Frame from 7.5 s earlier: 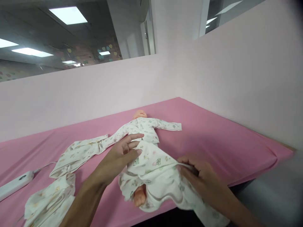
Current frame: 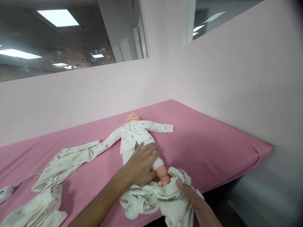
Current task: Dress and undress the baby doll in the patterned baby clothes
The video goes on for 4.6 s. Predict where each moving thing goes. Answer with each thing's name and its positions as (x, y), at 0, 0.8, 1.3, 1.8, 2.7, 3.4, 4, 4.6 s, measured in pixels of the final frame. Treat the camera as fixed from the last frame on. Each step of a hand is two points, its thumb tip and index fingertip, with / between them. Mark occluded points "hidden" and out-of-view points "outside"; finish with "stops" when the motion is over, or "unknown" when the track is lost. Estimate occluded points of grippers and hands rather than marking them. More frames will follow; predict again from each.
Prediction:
white baby pants with green print: (160, 196) (157, 191) (150, 183) (159, 178) (159, 177) (155, 176) (146, 187) (145, 174)
left hand: (153, 171)/(158, 162) (153, 169)/(161, 157) (160, 195)/(167, 179) (154, 183)/(160, 190) (150, 177)/(159, 173) (152, 181)/(159, 169) (124, 184)/(126, 189) (120, 157)/(119, 163)
right hand: (177, 181)/(171, 182) (166, 168)/(158, 166) (169, 168)/(155, 170) (161, 174)/(163, 178) (172, 201)/(160, 186) (168, 179)/(170, 173) (166, 167)/(160, 166) (156, 146)/(158, 149)

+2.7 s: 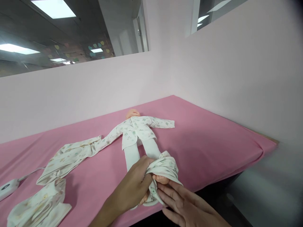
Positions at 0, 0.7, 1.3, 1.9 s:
white baby pants with green print: (161, 172) (157, 171) (148, 182) (147, 169)
left hand: (152, 172)/(161, 168) (154, 176)/(161, 164) (126, 179)/(128, 184) (121, 153)/(121, 159)
right hand: (174, 196)/(162, 181) (169, 174)/(172, 168) (168, 163)/(162, 162) (157, 142)/(159, 144)

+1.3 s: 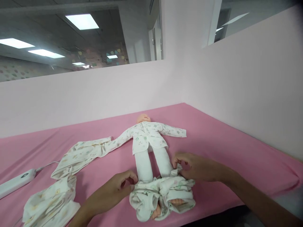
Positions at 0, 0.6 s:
white baby pants with green print: (161, 193) (158, 178)
left hand: (138, 186)/(139, 191) (133, 157)/(132, 163)
right hand: (182, 175)/(176, 173) (169, 150)/(171, 153)

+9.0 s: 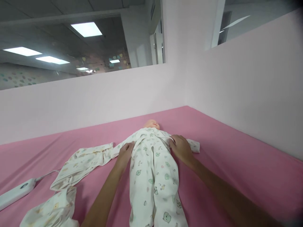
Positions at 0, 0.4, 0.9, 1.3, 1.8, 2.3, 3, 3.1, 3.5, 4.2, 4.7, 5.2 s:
white baby pants with green print: (154, 180) (154, 173) (154, 181) stops
white baby shirt with green print: (151, 134) (153, 132) (153, 132) (153, 140) (151, 142) (151, 142) (152, 142) (152, 142) (151, 141) (149, 146) (152, 151) (152, 147)
left hand: (136, 141)/(136, 143) (144, 135)/(142, 136) (142, 121)/(139, 128) (134, 156)/(135, 158) (129, 159)/(133, 152) (125, 167)/(129, 163) (145, 154)/(147, 153) (146, 156)/(149, 155) (151, 161)/(156, 161) (140, 134)/(143, 134) (145, 134)/(147, 134) (145, 134)/(149, 135)
right hand: (171, 139)/(169, 142) (166, 139)/(167, 136) (171, 135)/(168, 139) (172, 150)/(172, 155) (169, 153)/(170, 154) (180, 161)/(185, 163) (164, 155)/(162, 159) (161, 161)/(160, 166) (158, 162)/(153, 160) (154, 133)/(154, 138) (148, 132)/(151, 133) (152, 130)/(153, 131)

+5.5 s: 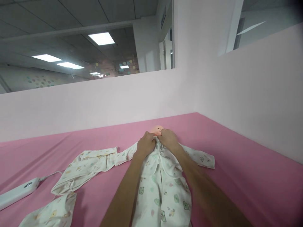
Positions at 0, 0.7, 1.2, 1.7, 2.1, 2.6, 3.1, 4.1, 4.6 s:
left hand: (154, 139)/(156, 137) (151, 139)/(154, 139) (155, 146)/(158, 142) (156, 141)/(158, 144) (151, 140)/(152, 142) (148, 143)/(149, 144) (157, 150)/(158, 152) (154, 141)/(153, 144) (124, 150)/(125, 151)
right hand: (160, 137)/(160, 138) (158, 138)/(160, 139) (161, 146)/(160, 145) (161, 140)/(164, 141) (160, 143)/(166, 142) (165, 153)/(165, 149) (165, 147)/(168, 147) (164, 147)/(171, 146) (208, 152)/(213, 155)

